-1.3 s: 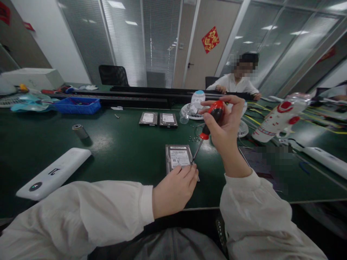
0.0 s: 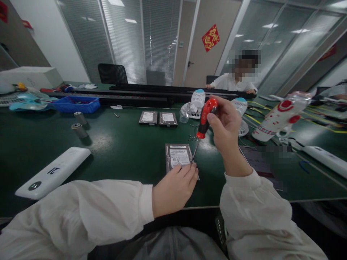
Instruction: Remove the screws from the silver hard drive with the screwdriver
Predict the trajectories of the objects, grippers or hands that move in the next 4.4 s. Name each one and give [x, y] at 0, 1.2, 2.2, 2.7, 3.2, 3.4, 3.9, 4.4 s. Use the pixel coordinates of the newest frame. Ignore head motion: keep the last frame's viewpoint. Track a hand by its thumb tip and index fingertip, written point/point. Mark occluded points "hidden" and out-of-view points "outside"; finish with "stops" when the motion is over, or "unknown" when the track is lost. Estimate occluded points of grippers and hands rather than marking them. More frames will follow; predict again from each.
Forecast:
right hand: [208, 115]/[212, 98] [207, 114]/[216, 102] [212, 113]/[213, 102] [206, 114]/[217, 99] [216, 111]/[216, 97] [207, 116]/[217, 101] [210, 115]/[216, 98] [213, 114]/[212, 96]

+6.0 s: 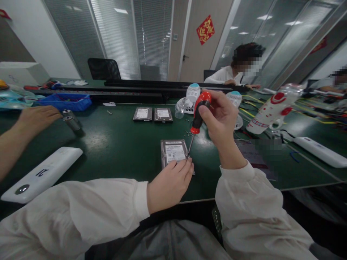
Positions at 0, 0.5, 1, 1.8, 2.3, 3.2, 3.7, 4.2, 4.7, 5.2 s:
red and black screwdriver: [196, 125] [200, 126] [200, 125] [199, 124] [198, 125] [201, 125] [203, 127] [199, 125] stops
right hand: [199, 109]/[204, 95] [196, 113]/[207, 93] [204, 107]/[209, 91] [211, 105]/[207, 86] [208, 106]/[203, 89] [216, 103]/[209, 90] [216, 103]/[219, 93] [219, 101]/[210, 91] [205, 106]/[213, 95] [208, 105]/[210, 91]

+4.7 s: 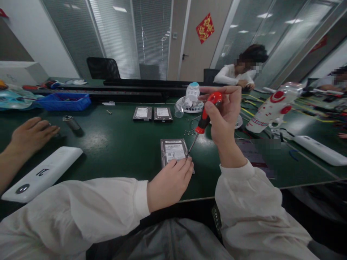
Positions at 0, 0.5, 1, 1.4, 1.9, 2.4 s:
right hand: [205, 104]/[212, 94] [208, 103]/[209, 90] [201, 107]/[211, 94] [216, 104]/[209, 87] [212, 99]/[211, 88] [208, 102]/[208, 89]

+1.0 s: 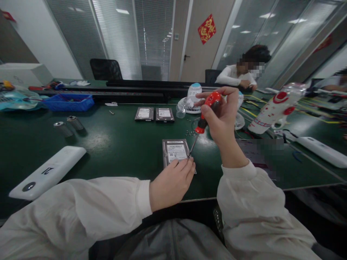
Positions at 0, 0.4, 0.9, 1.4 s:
right hand: [203, 108]/[214, 95] [218, 105]/[211, 88] [215, 100]/[214, 89] [211, 102]/[211, 90]

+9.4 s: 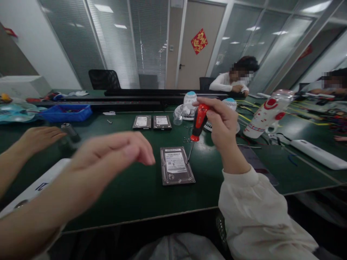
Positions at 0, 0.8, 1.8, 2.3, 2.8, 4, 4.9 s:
left hand: [152, 155]/[155, 171] [196, 208]/[202, 192] [192, 210]/[202, 192] stops
right hand: [204, 109]/[197, 100] [195, 113]/[192, 99] [200, 116]/[196, 100] [192, 120]/[193, 101] [200, 117]/[200, 103] [196, 118]/[200, 99] [195, 126]/[197, 108]

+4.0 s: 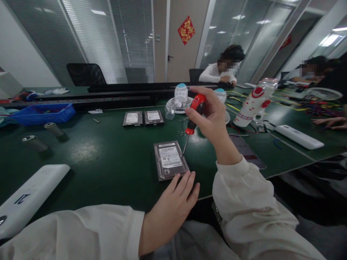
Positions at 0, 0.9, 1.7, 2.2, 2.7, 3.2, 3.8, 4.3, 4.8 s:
red and black screwdriver: [191, 126] [193, 127] [205, 155] [199, 165] [197, 170] stops
right hand: [187, 110]/[189, 89] [186, 118]/[188, 100] [205, 158]/[199, 153] [210, 172]/[192, 168] [183, 151]/[189, 154] [183, 155]/[185, 158] stops

